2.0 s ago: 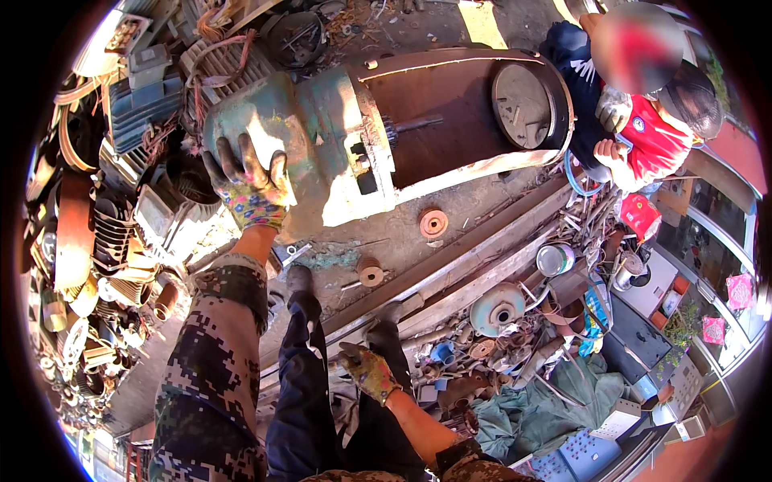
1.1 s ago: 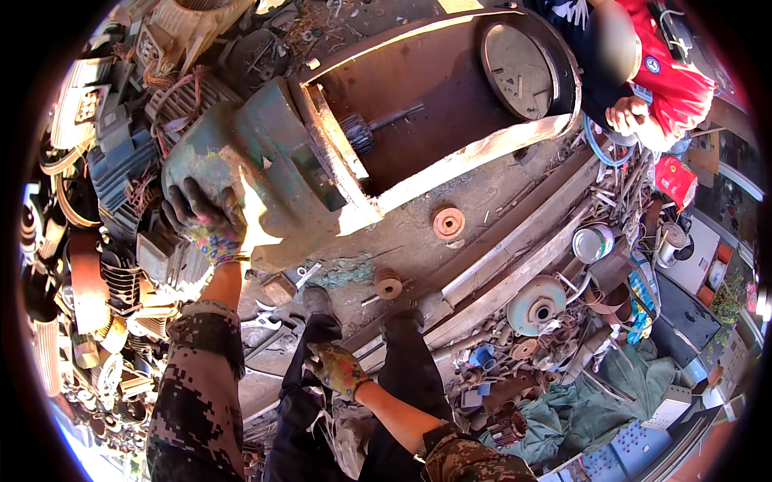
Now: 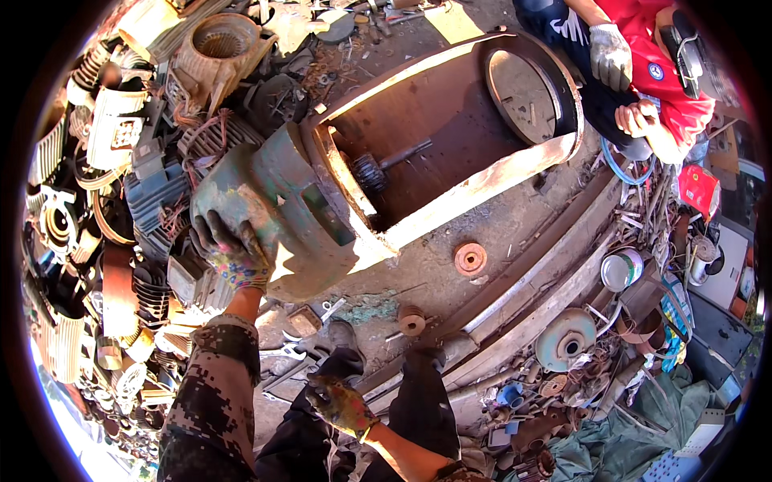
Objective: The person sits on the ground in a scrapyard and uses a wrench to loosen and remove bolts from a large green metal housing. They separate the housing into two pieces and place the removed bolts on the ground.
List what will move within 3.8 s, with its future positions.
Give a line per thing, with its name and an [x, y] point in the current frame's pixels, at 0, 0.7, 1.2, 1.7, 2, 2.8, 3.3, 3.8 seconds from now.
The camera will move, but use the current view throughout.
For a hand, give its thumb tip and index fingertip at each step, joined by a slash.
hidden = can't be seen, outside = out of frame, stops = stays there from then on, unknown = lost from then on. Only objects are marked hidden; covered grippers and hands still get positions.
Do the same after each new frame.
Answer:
left hand: [259, 228]/[222, 209] [244, 223]/[205, 212] [245, 224]/[205, 212] [243, 225]/[205, 211] [243, 224]/[204, 212] [247, 225]/[209, 210] stops

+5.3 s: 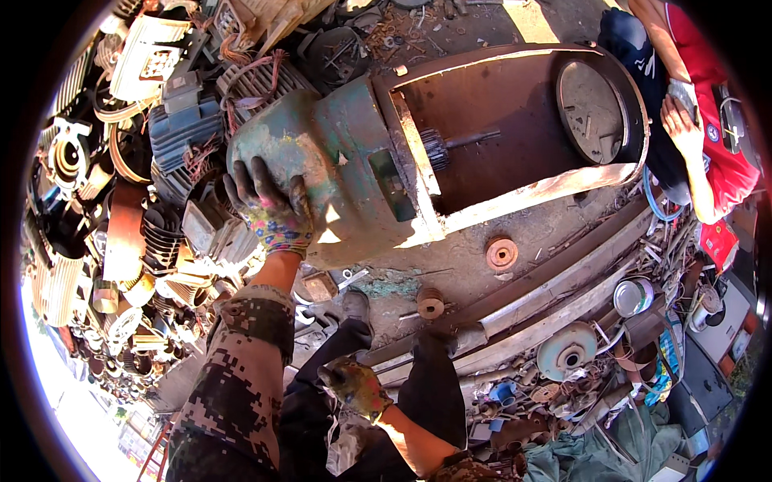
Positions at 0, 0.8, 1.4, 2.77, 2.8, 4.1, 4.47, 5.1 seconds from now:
right hand: [322, 370]/[333, 374] [333, 365]/[347, 380] [335, 363]/[348, 378] [330, 363]/[346, 378] [330, 363]/[345, 378] [331, 362]/[347, 378] [331, 362]/[344, 380] [329, 364]/[340, 380]

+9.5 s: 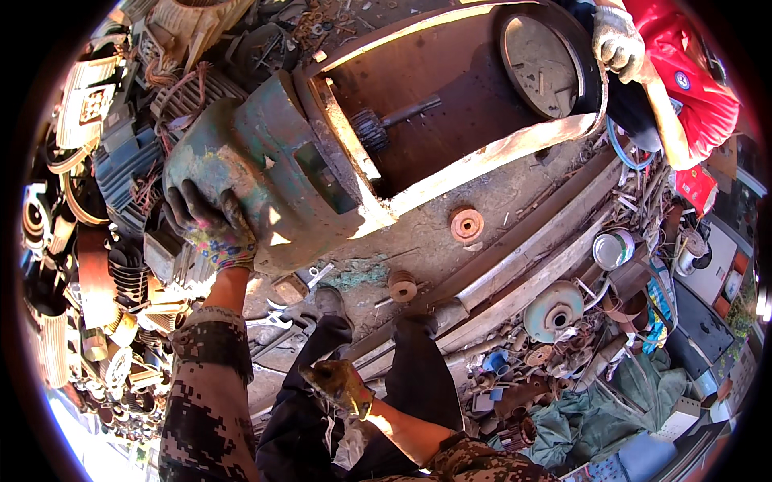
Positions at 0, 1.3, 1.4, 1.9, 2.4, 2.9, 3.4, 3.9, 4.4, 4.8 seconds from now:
large silver adjustable wrench: [268, 321] [268, 321] [268, 321] [268, 321] [268, 321] [268, 321] [268, 321] [268, 321] [243, 332] [316, 340]
left hand: [232, 192]/[184, 181] [231, 193]/[184, 181] [233, 192]/[184, 180] [234, 192]/[185, 179] [235, 189]/[186, 178] [233, 183]/[189, 176] [227, 247]/[211, 232] [276, 299]/[274, 308] [272, 320]/[266, 321] [280, 321]/[272, 315]
right hand: [303, 371]/[322, 384] [303, 372]/[317, 386] [304, 372]/[318, 386] [303, 372]/[327, 384] [302, 372]/[319, 386] [316, 377]/[319, 379] [364, 367]/[365, 361] [357, 307]/[360, 296] [327, 316]/[320, 308] [300, 326]/[290, 313]

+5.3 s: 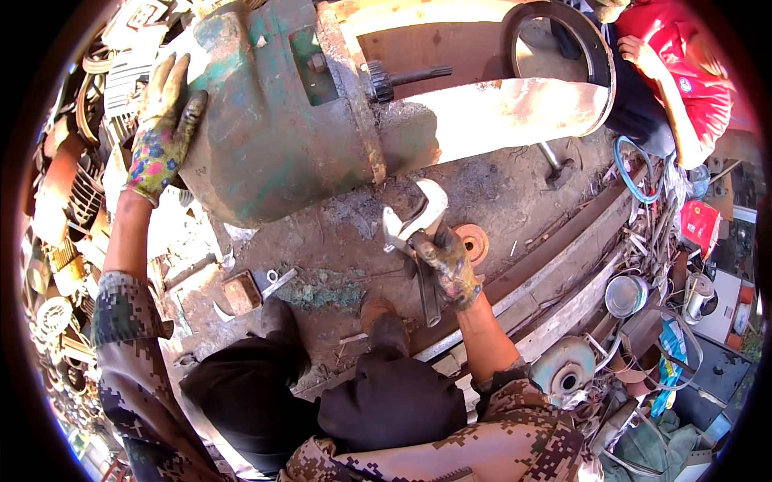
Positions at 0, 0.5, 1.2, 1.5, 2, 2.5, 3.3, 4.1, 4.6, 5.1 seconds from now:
large silver adjustable wrench: [422, 247] [455, 266] [478, 291] [482, 288] [465, 289] [360, 292] [233, 317] [192, 308] stops
large dark pipe wrench: [220, 343] [220, 343] [220, 343] [220, 343] [220, 343] [237, 352] [225, 389] [244, 336] [467, 288] [475, 247]
left hand: [199, 96]/[187, 57] [210, 91]/[197, 54] [227, 56]/[199, 32] [234, 55]/[206, 29] [208, 163]/[197, 137] [246, 345]/[250, 357] [234, 379]/[232, 378] [273, 304]/[283, 290] [510, 277]/[523, 240] [515, 244]/[516, 230]
right hand: [419, 237]/[410, 223] [466, 239]/[447, 236] [512, 261]/[488, 246] [514, 251]/[491, 243] [462, 253]/[455, 248] [384, 301]/[385, 290] [240, 325]/[243, 316] [318, 347]/[317, 328] [422, 294]/[424, 284] [437, 292]/[440, 280]

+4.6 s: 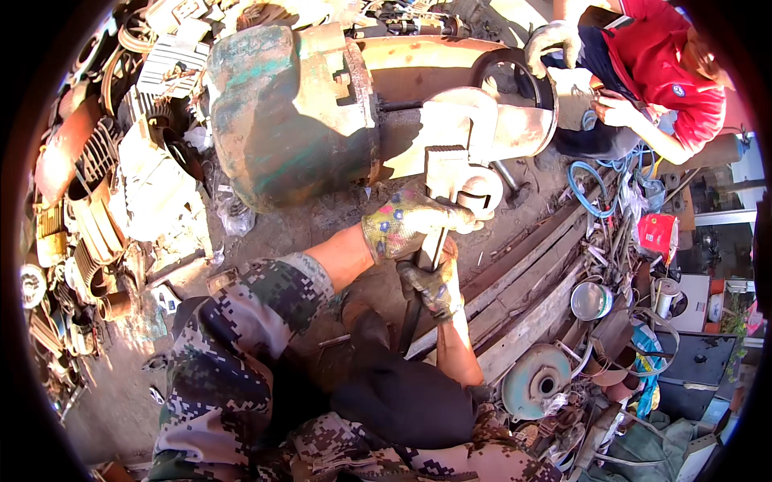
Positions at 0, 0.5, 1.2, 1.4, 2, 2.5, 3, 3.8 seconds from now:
large dark pipe wrench: [444, 217] [442, 198] [431, 207] [434, 210] [440, 219] [447, 219] [482, 204] [586, 93]
left hand: [476, 216]/[482, 192] [476, 206]/[476, 201] [465, 204]/[463, 202] [465, 202]/[465, 198] [469, 204]/[469, 202] [467, 193]/[469, 205] [497, 168]/[502, 169] [285, 94]/[272, 63]
right hand: [400, 265]/[402, 257] [412, 270]/[414, 260] [410, 274]/[412, 273] [413, 274]/[413, 270] [423, 275]/[422, 270] [442, 275]/[422, 268] [464, 257]/[445, 255] [448, 283]/[448, 274]

